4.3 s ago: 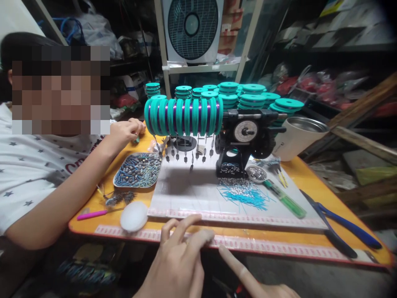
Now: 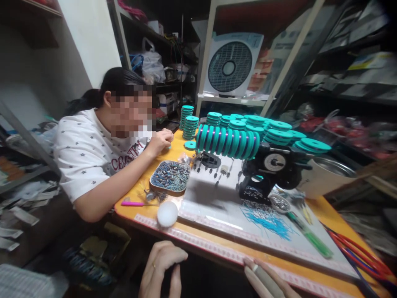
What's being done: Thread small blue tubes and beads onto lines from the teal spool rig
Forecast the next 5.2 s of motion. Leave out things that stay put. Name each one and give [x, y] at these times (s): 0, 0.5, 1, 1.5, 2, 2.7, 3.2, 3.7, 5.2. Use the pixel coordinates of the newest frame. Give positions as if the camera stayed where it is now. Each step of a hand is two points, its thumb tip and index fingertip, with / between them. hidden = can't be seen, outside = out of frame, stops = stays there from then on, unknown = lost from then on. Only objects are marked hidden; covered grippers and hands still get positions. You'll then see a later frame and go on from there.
left hand: [170, 261]/[185, 258] [221, 275]/[239, 260] [190, 124]/[198, 125] [175, 125]/[183, 127] [242, 207]/[242, 200] [243, 176]/[240, 178] [243, 250]/[243, 251] unknown

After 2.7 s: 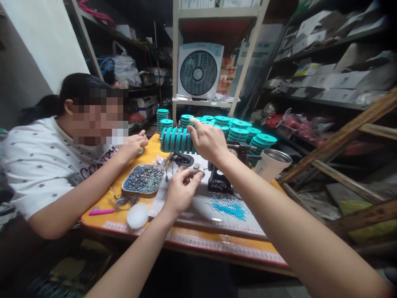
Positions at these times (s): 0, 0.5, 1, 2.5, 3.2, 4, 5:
green lighter: [247, 210] [247, 210] [247, 210] [247, 210] [247, 210] [247, 210] [262, 253]
small blue tube: hidden hidden hidden [216, 278] [215, 263] [213, 260] [220, 265]
left hand: [203, 172]/[201, 173] [197, 234]/[203, 236] unknown
right hand: [187, 127]/[190, 120] [232, 206]/[226, 191] [210, 271]/[201, 262] [223, 285]/[217, 282] [219, 262]/[225, 246] [218, 253]/[226, 235] [267, 250]/[256, 240]

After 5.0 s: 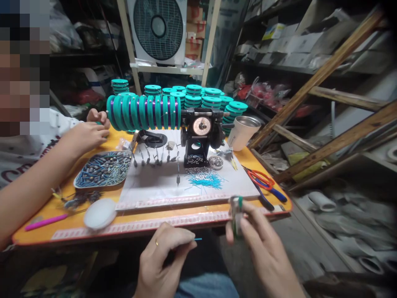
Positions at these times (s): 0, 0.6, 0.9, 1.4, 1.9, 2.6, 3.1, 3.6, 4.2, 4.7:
green lighter: [236, 217] [216, 261] [210, 264] [253, 208] [232, 181] stops
small blue tube: [198, 239] [201, 249] [200, 246] [198, 241] hidden hidden [179, 234] [178, 241] [188, 236] [186, 236]
left hand: [187, 242]/[193, 240] [191, 251]/[203, 253] [190, 252]/[203, 253] [189, 243]/[190, 241] [178, 229]/[172, 228] [175, 233]/[169, 230] [174, 227]/[165, 221] [182, 239]/[178, 231] [171, 235]/[173, 248] [178, 236]/[182, 243]
right hand: [241, 212]/[231, 204] [216, 234]/[203, 264] [212, 235]/[198, 264] [261, 206]/[244, 194] [202, 226]/[197, 210] [190, 235]/[180, 220] [183, 241]/[182, 239] unknown

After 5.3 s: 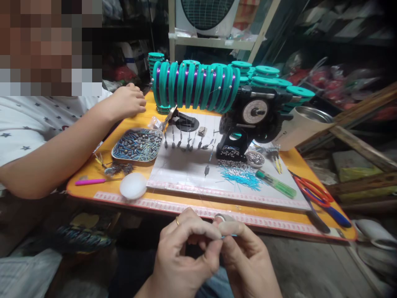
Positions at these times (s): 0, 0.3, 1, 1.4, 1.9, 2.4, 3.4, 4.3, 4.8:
left hand: [214, 235]/[219, 244] [213, 232]/[218, 245] [209, 233]/[214, 248] [207, 233]/[214, 247] [206, 235]/[214, 248] [205, 236]/[212, 251] [204, 234]/[212, 250] [206, 236]/[213, 253] [203, 238]/[211, 252]
right hand: [224, 239]/[220, 234] [222, 235]/[215, 237] [219, 237]/[213, 244] [218, 238]/[214, 243] [217, 242]/[216, 247] [215, 239]/[215, 247] [217, 240]/[209, 244] [218, 240]/[210, 248] [216, 240]/[212, 249]

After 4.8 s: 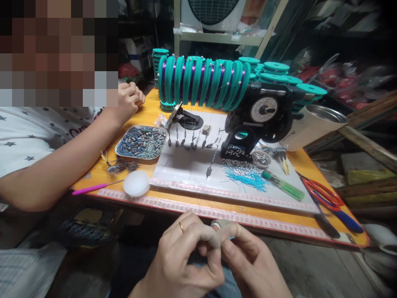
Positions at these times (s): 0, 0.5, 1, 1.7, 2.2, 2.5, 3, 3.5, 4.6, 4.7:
left hand: [208, 239]/[216, 254] [210, 236]/[220, 254] [213, 236]/[221, 252] [218, 238]/[227, 243] [211, 217]/[221, 222] [215, 215]/[225, 229] [218, 218]/[231, 229] [223, 227]/[237, 239] [220, 226]/[230, 224] [219, 226]/[229, 225]
right hand: [222, 241]/[217, 250] [221, 241]/[218, 250] [221, 242]/[221, 250] [225, 239]/[223, 242] [232, 223]/[230, 229] [231, 224]/[228, 228] [234, 227]/[232, 233] [239, 235]/[238, 251] [233, 230]/[233, 233] [233, 228]/[232, 232]

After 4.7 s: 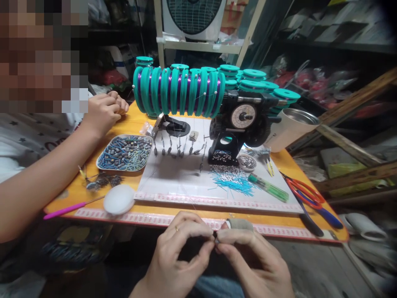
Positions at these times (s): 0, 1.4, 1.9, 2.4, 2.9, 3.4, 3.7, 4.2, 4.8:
pink-handled needle tool: [68, 210] [68, 210] [149, 215] [296, 223] [254, 219] [245, 216] [243, 216] [242, 218] [243, 221]
right hand: [220, 240]/[219, 245] [113, 237]/[103, 224] [29, 237]/[38, 238] [281, 216]/[273, 208] [226, 212]/[230, 212] [216, 210]/[226, 214] [212, 211]/[224, 214] stops

